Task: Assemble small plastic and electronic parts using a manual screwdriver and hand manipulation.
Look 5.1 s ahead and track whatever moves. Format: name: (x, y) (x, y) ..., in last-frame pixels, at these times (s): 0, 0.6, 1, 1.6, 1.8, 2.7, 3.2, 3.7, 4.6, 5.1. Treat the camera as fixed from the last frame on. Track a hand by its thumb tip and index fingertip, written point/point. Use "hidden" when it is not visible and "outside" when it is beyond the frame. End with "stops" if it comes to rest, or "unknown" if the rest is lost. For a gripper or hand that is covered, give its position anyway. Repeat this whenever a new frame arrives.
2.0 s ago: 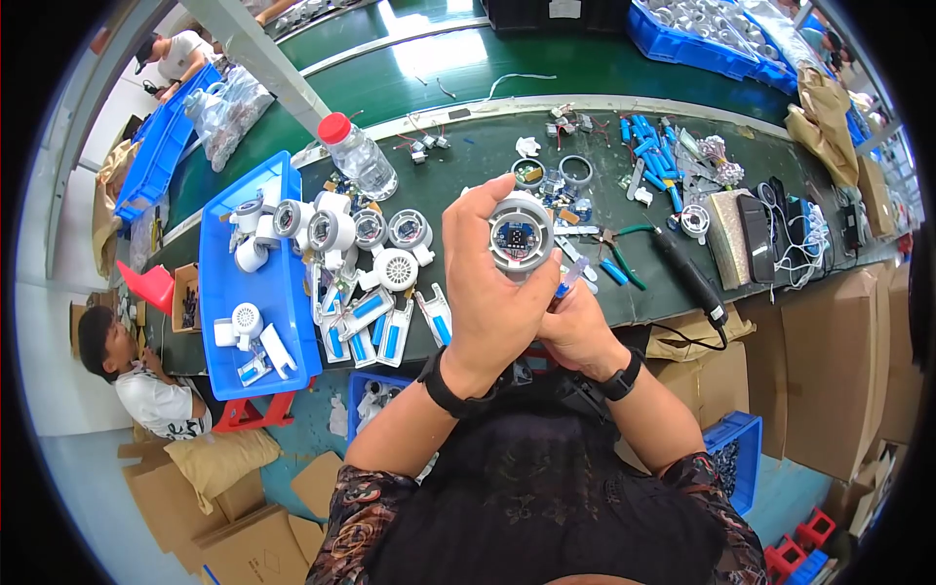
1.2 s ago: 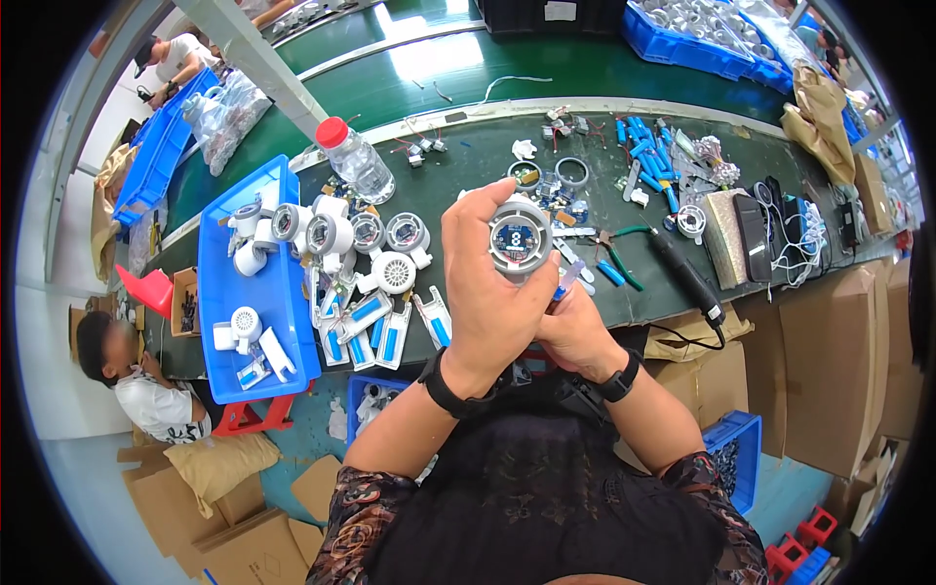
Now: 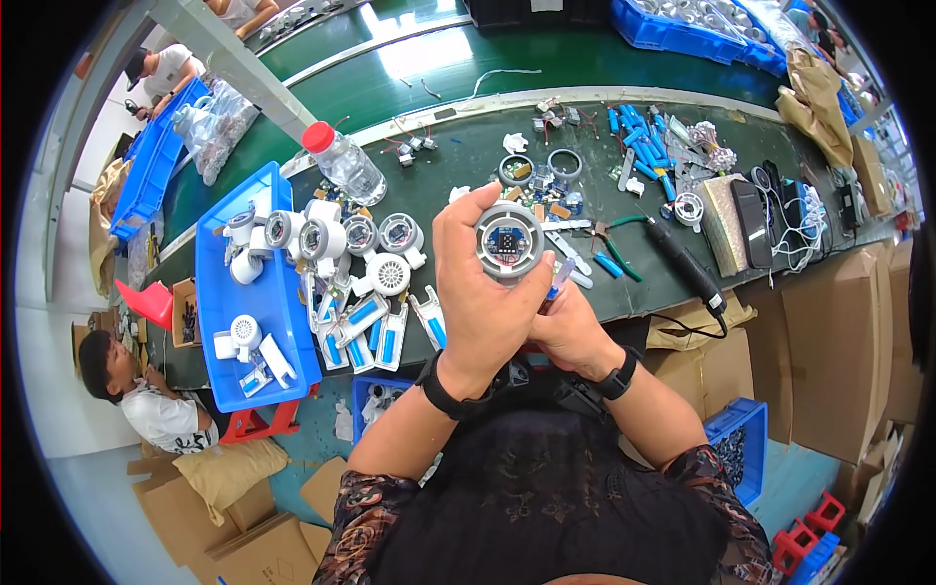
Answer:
white mini fan with wired battery handle: (509, 240) (505, 239) (491, 234) (504, 238) (505, 239) (506, 243) (511, 243) (505, 243) (443, 222) (489, 233)
screwdriver with clear blue handle: (557, 284) (555, 286) (614, 277) (589, 340) (584, 328) (560, 349) (558, 367) (554, 362) (514, 311) (561, 306)
left hand: (543, 259)/(494, 198) (543, 258)/(493, 198) (523, 245)/(473, 187) (537, 247)/(487, 192) (538, 247)/(487, 191) (543, 248)/(489, 200) (561, 260)/(492, 207) (551, 258)/(486, 209) (428, 224)/(403, 179) (541, 243)/(459, 188)
right hand: (505, 312)/(501, 305) (505, 315)/(498, 304) (574, 273)/(554, 274) (531, 320)/(543, 301) (531, 305)/(547, 293) (518, 307)/(539, 306) (518, 314)/(539, 320) (518, 312)/(541, 318) (496, 298)/(493, 282) (513, 297)/(518, 287)

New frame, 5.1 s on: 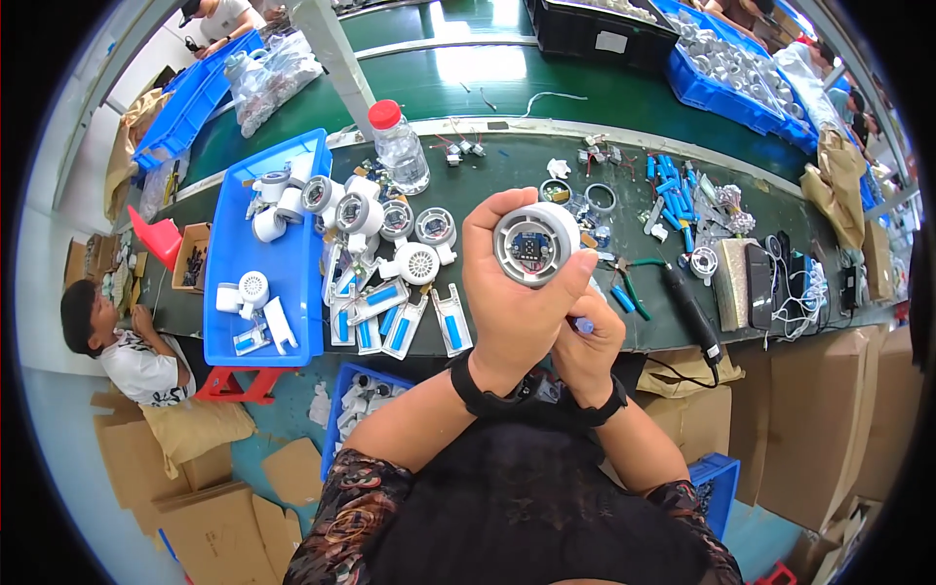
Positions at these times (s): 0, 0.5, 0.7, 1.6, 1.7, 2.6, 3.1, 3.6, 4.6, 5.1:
white mini fan with wired battery handle: (535, 243) (536, 244) (523, 243) (445, 219) (440, 218) (478, 242) (472, 256) (503, 270) (501, 275) (510, 282)
screwdriver with clear blue handle: (584, 325) (586, 323) (582, 325) (570, 301) (549, 297) (571, 328) (545, 338) (640, 313) (619, 342) (601, 330)
left hand: (585, 261)/(522, 195) (587, 262)/(525, 199) (568, 257)/(511, 198) (388, 219)/(437, 177) (393, 221)/(443, 179) (457, 256)/(480, 200) (432, 266)/(487, 205) (455, 278)/(509, 220) (454, 275)/(508, 222) (461, 280)/(521, 233)
right hand: (540, 309)/(547, 299) (542, 310)/(547, 303) (536, 312)/(545, 302) (530, 332)/(542, 290) (513, 334)/(526, 287) (535, 349)/(549, 316) (525, 360)/(541, 325) (616, 309)/(595, 288) (582, 328)/(587, 307) (560, 317)/(570, 301)

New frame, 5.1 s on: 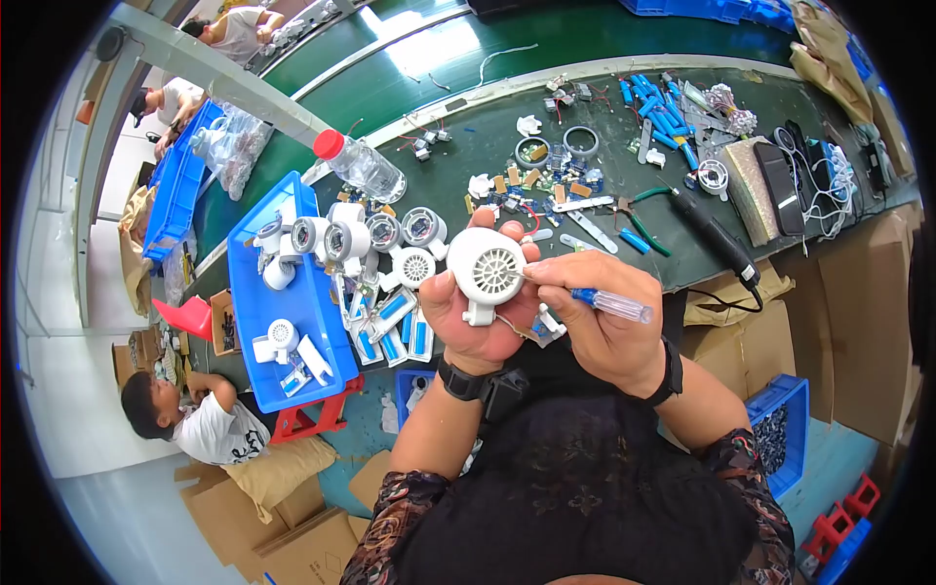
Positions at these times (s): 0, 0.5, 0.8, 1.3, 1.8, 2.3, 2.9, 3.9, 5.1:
white mini fan with wired battery handle: (487, 266) (492, 266) (492, 263) (495, 264) (470, 240) (432, 230) (447, 228) (516, 214) (529, 213)
screwdriver with clear blue handle: (588, 295) (592, 295) (593, 286) (598, 291) (646, 269) (545, 305) (537, 320) (602, 298) (603, 294)
left hand: (435, 280)/(485, 213) (441, 278)/(492, 211) (434, 270)/(497, 213) (444, 271)/(493, 209) (422, 255)/(459, 197) (407, 257)/(400, 197) (421, 252)/(415, 193) (562, 227)/(483, 172) (575, 226)/(498, 165)
right hand: (540, 292)/(542, 274) (543, 290)/(545, 277) (543, 285)/(546, 268) (544, 284)/(545, 270) (613, 266)/(598, 264) (524, 297)/(521, 276) (525, 299)/(519, 283) (548, 290)/(544, 279) (553, 287)/(553, 277)

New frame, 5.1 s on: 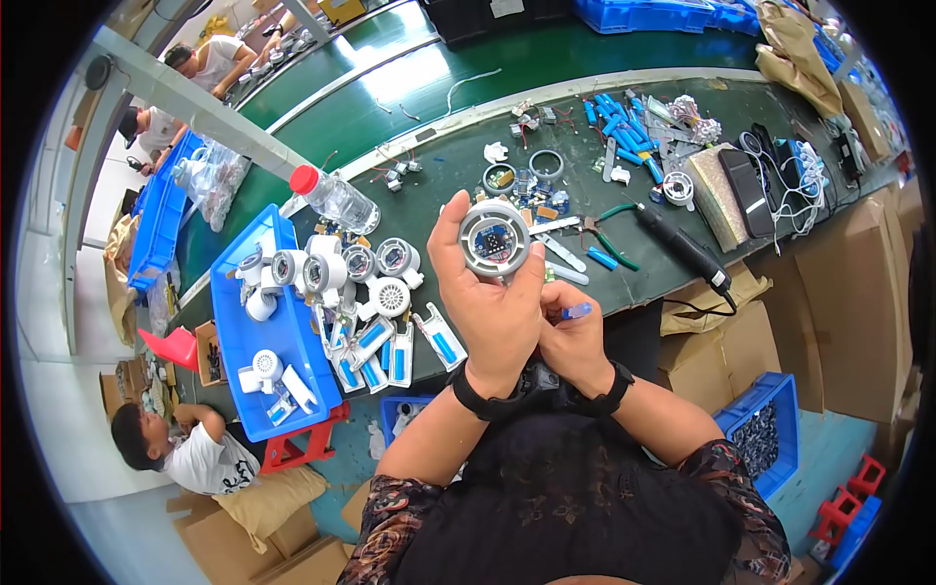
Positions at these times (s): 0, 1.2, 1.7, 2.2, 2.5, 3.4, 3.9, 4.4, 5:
white mini fan with wired battery handle: (494, 240) (526, 218) (500, 187) (620, 132) (672, 148) (718, 200) (723, 200) (689, 127) (693, 91)
screwdriver with clear blue handle: (572, 313) (695, 360) (738, 334) (738, 322) (690, 263) (748, 208) (755, 159) (725, 129) (749, 113)
left hand: (538, 250)/(462, 196) (470, 216)/(531, 157) (454, 183)/(511, 133) (599, 117)/(613, 94) (676, 140)/(645, 93) (703, 177)/(704, 156) (723, 166)/(724, 176) (671, 88)/(680, 96) (673, 59)/(679, 61)
right hand: (522, 309)/(522, 299) (660, 342)/(642, 322) (734, 319)/(690, 306) (703, 309)/(702, 292) (676, 263)/(681, 239) (754, 231)/(748, 233) (755, 180)/(750, 187) (735, 141)/(728, 136) (743, 129)/(741, 125)

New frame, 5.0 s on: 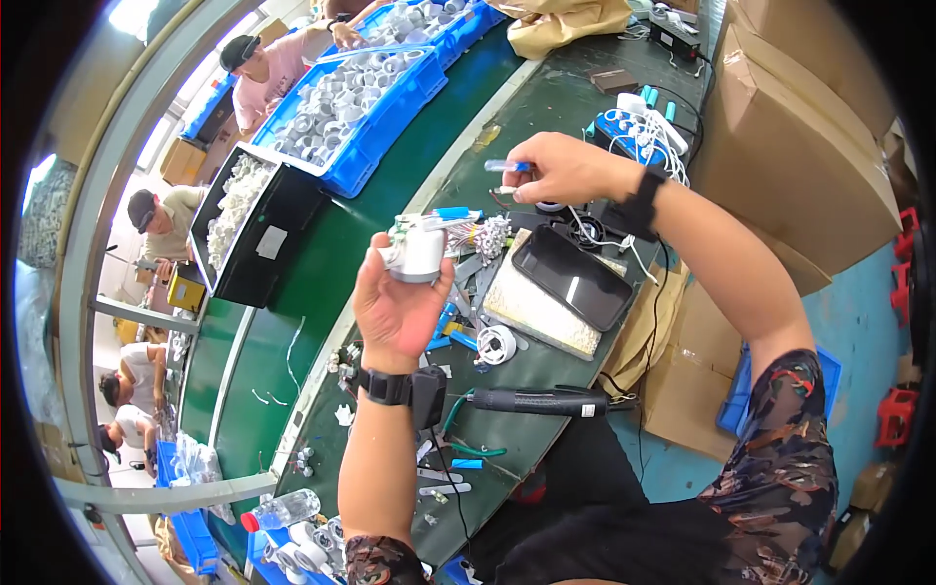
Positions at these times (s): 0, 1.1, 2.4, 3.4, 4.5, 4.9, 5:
white mini fan with wired battery handle: (417, 252) (473, 244) (476, 261) (479, 264) (480, 236) stops
screwdriver with clear blue handle: (515, 167) (572, 223) (582, 257) (592, 247) (579, 188) (552, 193) (552, 192)
white charging cable: (622, 183) (676, 184) (699, 208) (707, 217) (703, 195) (685, 184) (678, 183)
left hand: (366, 251)/(381, 232) (479, 255)/(445, 217) (488, 283)/(446, 237) (493, 290)/(454, 243) (467, 286)/(442, 209) (524, 273)/(459, 206) (520, 272)/(455, 210)
right hand: (520, 197)/(518, 189) (545, 259)/(540, 254) (549, 301)/(536, 298) (549, 303)/(540, 296) (554, 229)/(532, 207) (525, 272)/(520, 204) (521, 260)/(523, 210)

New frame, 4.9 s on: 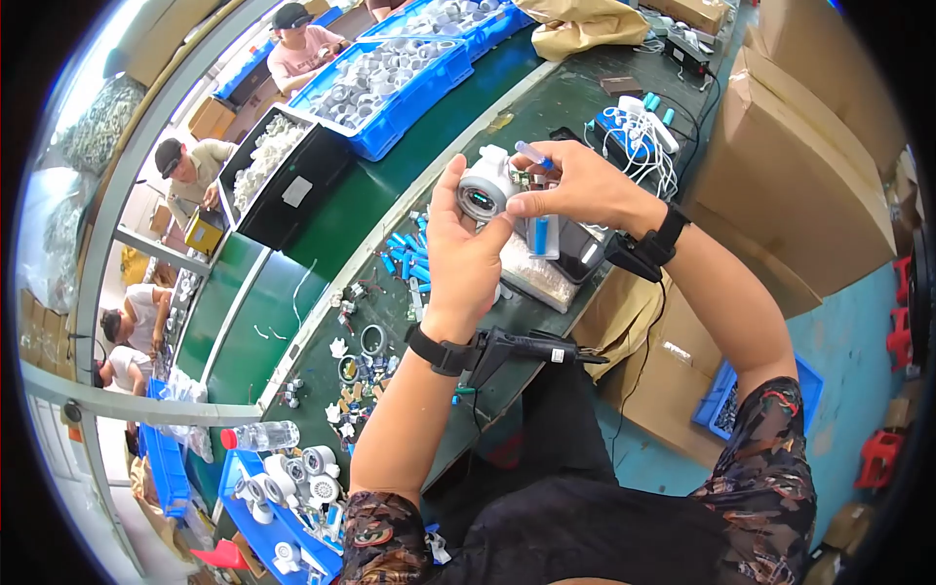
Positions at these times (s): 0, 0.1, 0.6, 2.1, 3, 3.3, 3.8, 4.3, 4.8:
white mini fan with wired battery handle: (486, 190) (484, 191) (500, 180) (487, 160) stops
screwdriver with clear blue handle: (540, 158) (541, 158) (536, 151) (553, 113) (461, 488) (447, 494) (459, 493) (455, 488) (415, 493)
white charging cable: (643, 154) (638, 153) (624, 146) (538, 235) stops
white mini fan with wired battery handle: hidden hidden hidden (246, 546) (253, 528) (243, 548) (245, 521) (226, 525) (240, 561)
left hand: (510, 215)/(466, 161) (507, 214)/(463, 164) (511, 209)/(462, 176) (301, 577)/(288, 572) (258, 528)/(249, 519) (236, 551)/(237, 538) (252, 522)/(235, 508) (222, 534)/(223, 517) (239, 580)/(228, 526)
right hand: (510, 212)/(516, 168) (508, 204)/(517, 174) (509, 181)/(520, 182) (530, 134)/(531, 127) (469, 513)/(448, 492) (453, 517)/(437, 499) (464, 514)/(448, 499) (462, 510)/(447, 494) (418, 523)/(398, 498)

